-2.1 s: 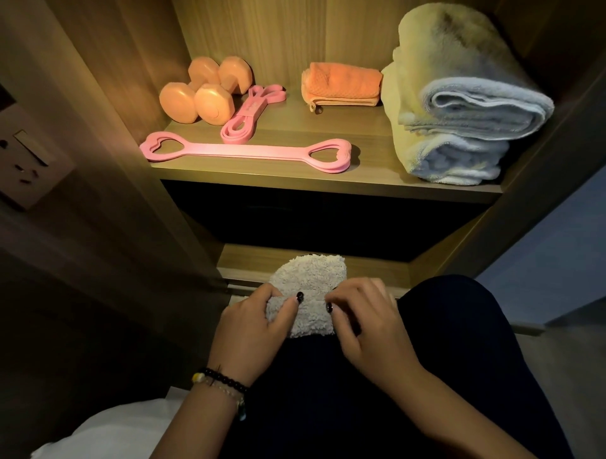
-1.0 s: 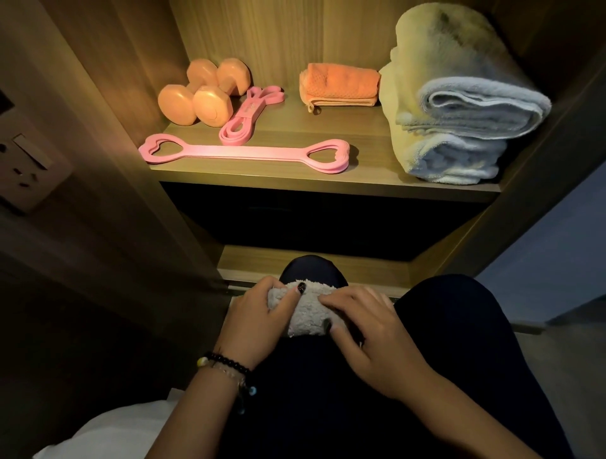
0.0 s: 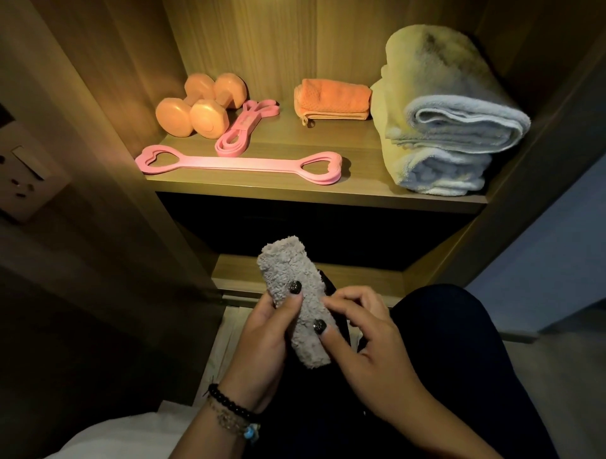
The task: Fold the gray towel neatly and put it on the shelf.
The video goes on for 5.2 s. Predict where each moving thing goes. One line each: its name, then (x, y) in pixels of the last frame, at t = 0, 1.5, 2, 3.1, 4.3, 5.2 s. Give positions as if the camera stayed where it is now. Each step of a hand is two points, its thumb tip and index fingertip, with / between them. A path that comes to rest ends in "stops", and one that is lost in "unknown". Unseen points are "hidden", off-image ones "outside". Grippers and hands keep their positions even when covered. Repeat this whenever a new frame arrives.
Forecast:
small gray fluffy towel: (297, 301) (331, 124) (334, 122) (343, 117) (343, 117) hidden
left hand: (301, 296)/(312, 281) (314, 123)/(300, 124) (318, 118)/(303, 122) (314, 120)/(311, 119) (474, 171)/(491, 80) outside
right hand: (324, 324)/(314, 297) (350, 120)/(363, 109) (355, 121)/(367, 115) (357, 136)/(357, 118) (524, 191)/(550, 102) outside

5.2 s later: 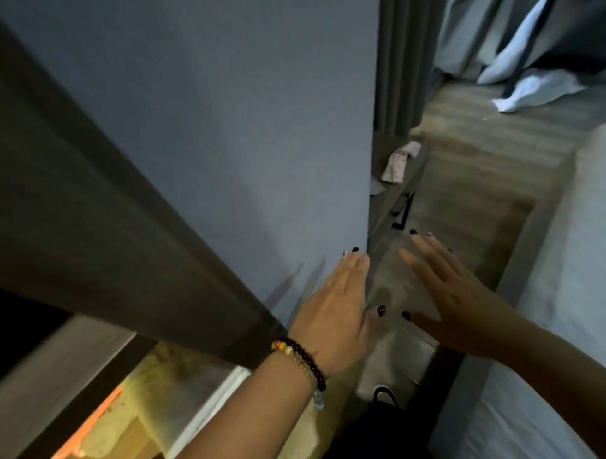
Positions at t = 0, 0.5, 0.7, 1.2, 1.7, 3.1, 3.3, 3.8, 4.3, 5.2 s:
gray waffle-textured towel: (376, 186) (376, 186) (376, 186) (376, 186) (376, 186) (357, 110) (366, 104) (368, 111) (373, 89) (462, 8)
gray textured hand towel: hidden hidden hidden (298, 183) (298, 183) (298, 183) (298, 183) (308, 183) (323, 158) (415, 103)
left hand: (381, 301)/(370, 245) (463, 194)/(441, 148) (448, 177)/(423, 143) (418, 137)/(398, 119) (397, 139)/(372, 128) (349, 117)/(348, 110) (351, 103)/(349, 95) (328, 158)/(319, 158) (316, 126)/(309, 128) (428, 7)/outside
right hand: (405, 318)/(402, 248) (482, 206)/(482, 146) (481, 190)/(475, 138) (441, 149)/(432, 124) (433, 120)/(419, 96) (370, 115)/(348, 96) (357, 102)/(346, 106) (367, 110)/(363, 114) (368, 89)/(367, 90) (431, 8)/outside

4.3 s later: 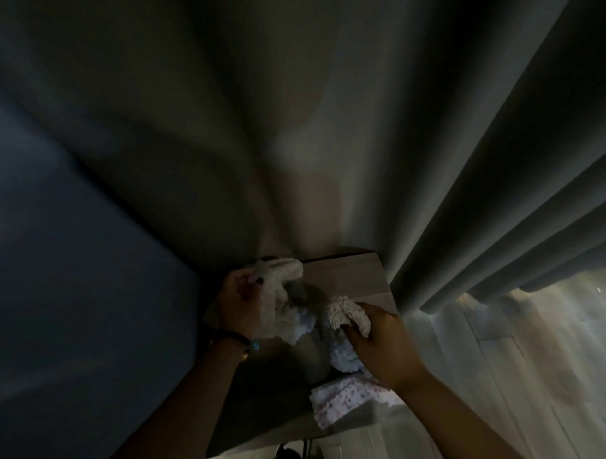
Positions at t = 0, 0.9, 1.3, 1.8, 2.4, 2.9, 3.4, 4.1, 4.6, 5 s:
gray waffle-textured towel: (346, 331) outside outside outside outside outside outside outside outside outside
gray textured hand towel: (276, 301) outside outside outside outside outside outside outside outside outside
right hand: (346, 320)/(342, 320) outside unknown

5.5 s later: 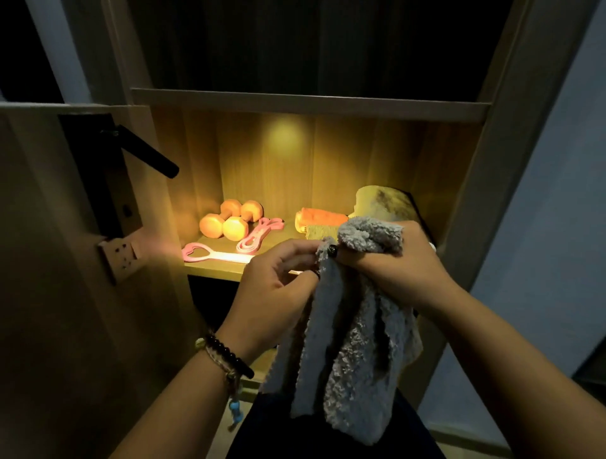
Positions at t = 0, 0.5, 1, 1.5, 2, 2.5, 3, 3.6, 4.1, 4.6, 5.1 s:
gray waffle-textured towel: (371, 350) (365, 355) (355, 281) (370, 267) (346, 293) (338, 398) (343, 404) (362, 411) (362, 410) (342, 404) (341, 401)
gray textured hand towel: (317, 336) (292, 322) (294, 270) (294, 267) (286, 274) (279, 370) (277, 381) (279, 386) (279, 384) (279, 383) (276, 389)
left hand: (318, 273)/(335, 246) (297, 247)/(306, 237) (257, 227)/(262, 223) (252, 223)/(255, 222) (252, 252)/(255, 251) (245, 384)/(237, 383) (252, 400)/(248, 401) (250, 409)/(254, 394) (256, 420)/(265, 404) (255, 403)/(252, 409) (249, 404)/(232, 415)
right hand: (337, 252)/(343, 255) (332, 287)/(328, 276) (326, 226)/(337, 232) (317, 233)/(329, 232) (326, 258)/(324, 251) (332, 403)/(317, 386) (317, 410)/(323, 407) (317, 425)/(303, 404) (312, 439)/(295, 409) (312, 408)/(304, 391) (310, 402)/(313, 391)

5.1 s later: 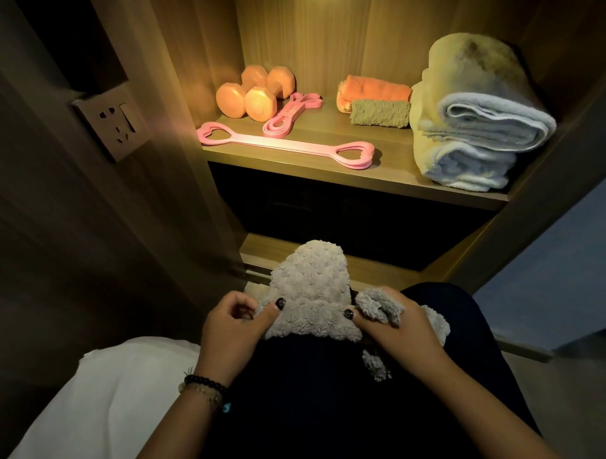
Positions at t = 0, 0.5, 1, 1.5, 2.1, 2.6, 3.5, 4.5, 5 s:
gray waffle-textured towel: (388, 312) (401, 328) (376, 306) (411, 325) (415, 323) (422, 320) (414, 326) (425, 247) (410, 191)
gray textured hand towel: (311, 293) (301, 290) (299, 295) (300, 286) (307, 289) (310, 301) (297, 261) (336, 196) (347, 158)
left hand: (280, 306)/(260, 314) (286, 329)/(295, 302) (289, 295)/(281, 301) (283, 291)/(279, 282) (292, 309)/(302, 285) (298, 284)/(297, 282) (287, 276)/(282, 271) (357, 184)/(355, 170) (378, 156)/(375, 141)
right hand: (351, 310)/(354, 299) (337, 344)/(322, 303) (343, 307)/(350, 315) (339, 322)/(320, 300) (350, 326)/(324, 289) (341, 310)/(337, 284) (339, 301)/(328, 266) (397, 172)/(391, 170) (382, 143)/(381, 147)

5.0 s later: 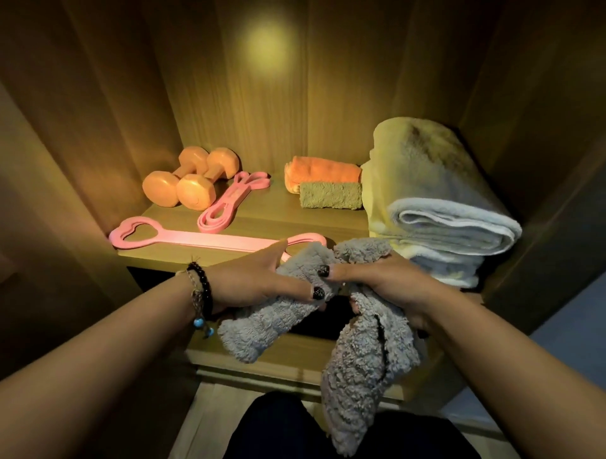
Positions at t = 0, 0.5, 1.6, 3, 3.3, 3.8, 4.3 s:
gray waffle-textured towel: (367, 345) (332, 293) (321, 296) (351, 352) (333, 409) (299, 360) (334, 357)
gray textured hand towel: (277, 305) (310, 215) (330, 203) (325, 215) stops
left hand: (320, 295)/(320, 255) (294, 220)/(286, 219) (310, 207)/(300, 207) (315, 322)/(305, 294) (340, 349)/(312, 318) (240, 318)/(244, 336) (222, 306)/(220, 296)
right hand: (324, 277)/(324, 277) (337, 217)/(350, 225) (341, 222)/(356, 205) (296, 252)/(327, 242) (277, 293)/(308, 287) (350, 246)/(376, 262) (438, 230)/(458, 260)

